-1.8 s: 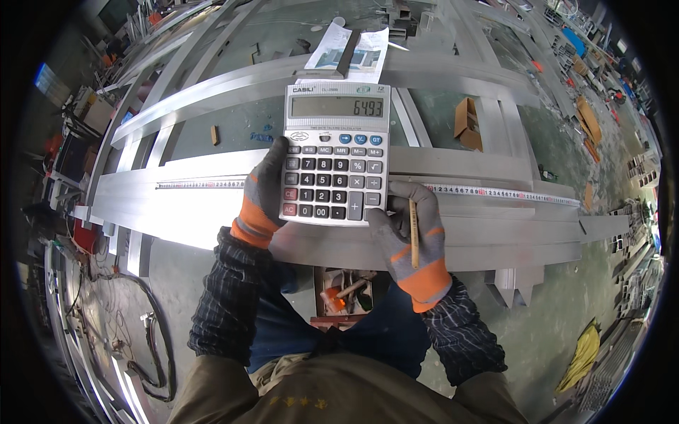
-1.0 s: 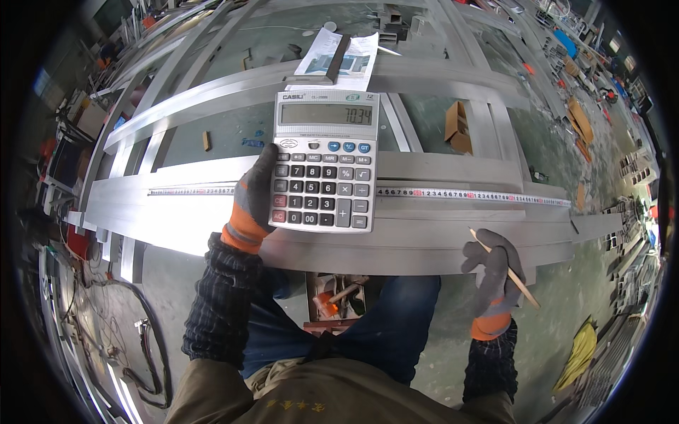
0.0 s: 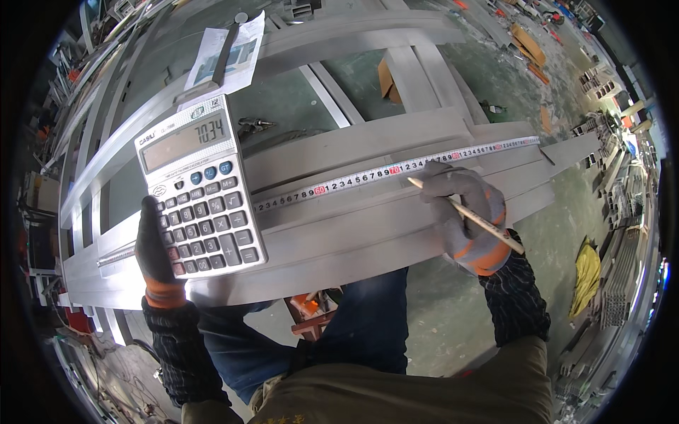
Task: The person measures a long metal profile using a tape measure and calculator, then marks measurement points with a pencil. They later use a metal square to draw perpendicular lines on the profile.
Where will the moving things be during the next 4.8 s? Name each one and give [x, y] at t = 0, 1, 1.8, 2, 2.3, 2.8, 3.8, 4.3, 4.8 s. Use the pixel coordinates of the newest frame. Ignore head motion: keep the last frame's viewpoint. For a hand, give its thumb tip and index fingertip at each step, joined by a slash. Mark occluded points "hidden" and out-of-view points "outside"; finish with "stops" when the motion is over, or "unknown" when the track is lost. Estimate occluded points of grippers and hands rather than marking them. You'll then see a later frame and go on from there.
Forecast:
right hand: [441, 204]/[437, 190] [430, 197]/[426, 184] [424, 199]/[423, 185] [424, 198]/[423, 184] [423, 199]/[421, 185] [422, 200]/[421, 185] [420, 200]/[419, 186] [423, 197]/[423, 185] [443, 193]/[441, 185]

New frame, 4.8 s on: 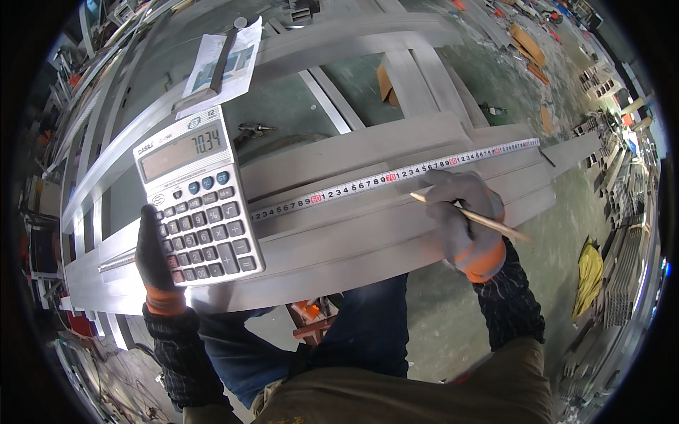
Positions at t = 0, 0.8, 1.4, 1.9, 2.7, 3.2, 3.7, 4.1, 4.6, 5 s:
silver desktop calculator: [199, 197] [222, 186] [216, 188] [208, 189] [200, 196] [197, 201] stops
wooden pencil: [469, 215] [303, 248] [402, 280] [485, 259] [487, 197] [484, 205] [481, 206] [479, 206] [478, 206] [483, 202]
left hand: [144, 215]/[163, 202] [171, 203]/[194, 196] [171, 214]/[177, 192] [178, 220]/[164, 190] [150, 214]/[167, 197] [141, 219]/[158, 203] stops
right hand: [439, 199]/[436, 191] [260, 253]/[265, 259] [375, 278]/[356, 276] [467, 250]/[450, 241] [458, 188]/[457, 178] [455, 192]/[456, 184] [453, 194]/[454, 184] stops

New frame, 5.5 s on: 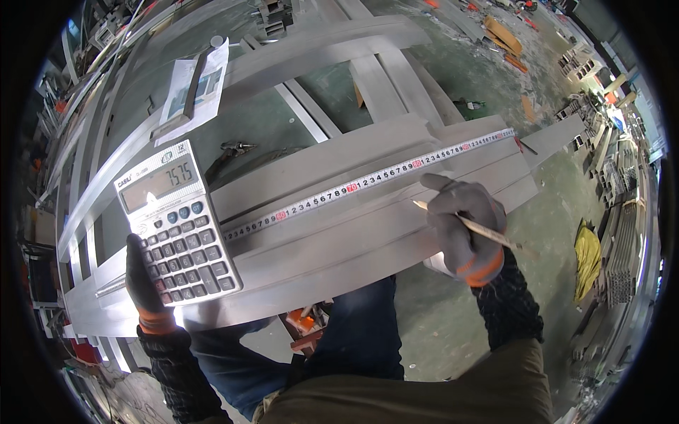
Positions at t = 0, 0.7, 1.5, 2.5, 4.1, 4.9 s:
silver desktop calculator: [178, 224] [193, 214] [191, 218] [178, 224] hidden [166, 233]
wooden pencil: [467, 223] [282, 279] [408, 246] [500, 183] [476, 194] [488, 175]
left hand: [133, 247]/[142, 228] [159, 236]/[162, 215] [144, 232]/[173, 223] [131, 248]/[141, 229] unknown
right hand: [434, 212]/[431, 201] [248, 280]/[243, 276] [391, 236]/[363, 231] [471, 170]/[465, 159] [439, 186]/[441, 174] [454, 168]/[455, 163]

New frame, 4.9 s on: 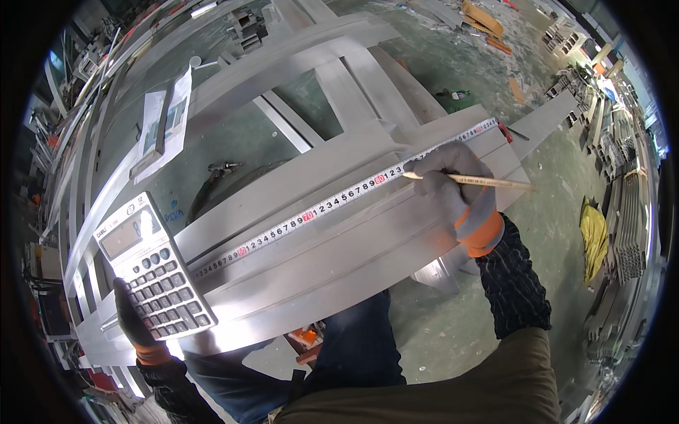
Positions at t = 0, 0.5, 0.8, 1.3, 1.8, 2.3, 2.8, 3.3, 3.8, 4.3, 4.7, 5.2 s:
silver desktop calculator: [154, 269] [154, 269] [153, 269] [154, 269] [154, 268] [160, 259] [169, 246] [163, 261] [266, 338] [276, 337] stops
wooden pencil: [467, 180] [459, 193] [456, 196] [453, 197] [452, 197] outside outside outside [482, 214] [463, 205] stops
left hand: [118, 290]/[128, 270] [119, 290]/[128, 270] [117, 288]/[130, 269] [117, 285]/[132, 267] [119, 289]/[128, 269] [126, 284]/[134, 264] [135, 269]/[142, 249] [130, 289]/[135, 266] [218, 337]/[237, 335] [234, 349]/[250, 337] [231, 346]/[261, 337] [252, 359]/[254, 333]
right hand: [426, 177]/[426, 170] [416, 188]/[415, 182] [412, 194]/[414, 187] [409, 197]/[408, 188] [413, 192]/[413, 187] outside/[325, 401] outside [327, 420]/[309, 413] [468, 187]/[469, 162] [453, 181]/[452, 166] stops

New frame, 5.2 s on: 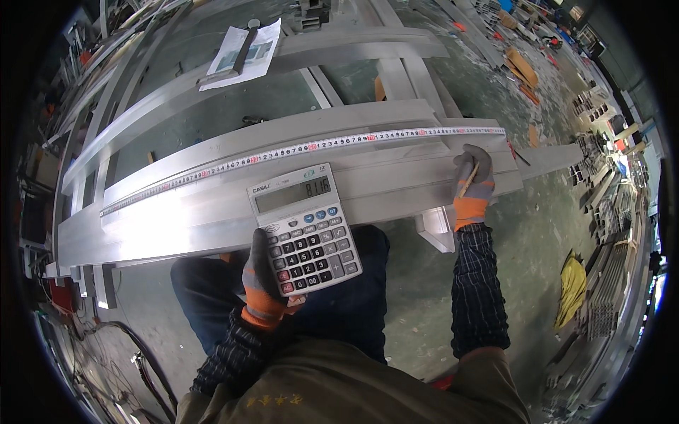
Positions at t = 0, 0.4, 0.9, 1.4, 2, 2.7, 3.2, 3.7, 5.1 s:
wooden pencil: [468, 179] [468, 178] [468, 178] [472, 179] [471, 180] [492, 167] [463, 148] stops
white measuring tape strip: [282, 152] [282, 152] [282, 152] [282, 152] [282, 152] [310, 150] [303, 155] [301, 154] [298, 154]
left hand: [274, 251]/[280, 233] [260, 241]/[282, 231] [281, 261]/[262, 235] [258, 250]/[277, 236] [218, 269]/[237, 265] [218, 171]/[218, 158] [217, 172]/[216, 162] stops
right hand: [463, 160]/[465, 149] [465, 158]/[466, 149] [466, 157]/[466, 146] [468, 156]/[467, 146] [467, 159]/[467, 149] [485, 144]/[488, 133] [453, 135]/[457, 118] stops

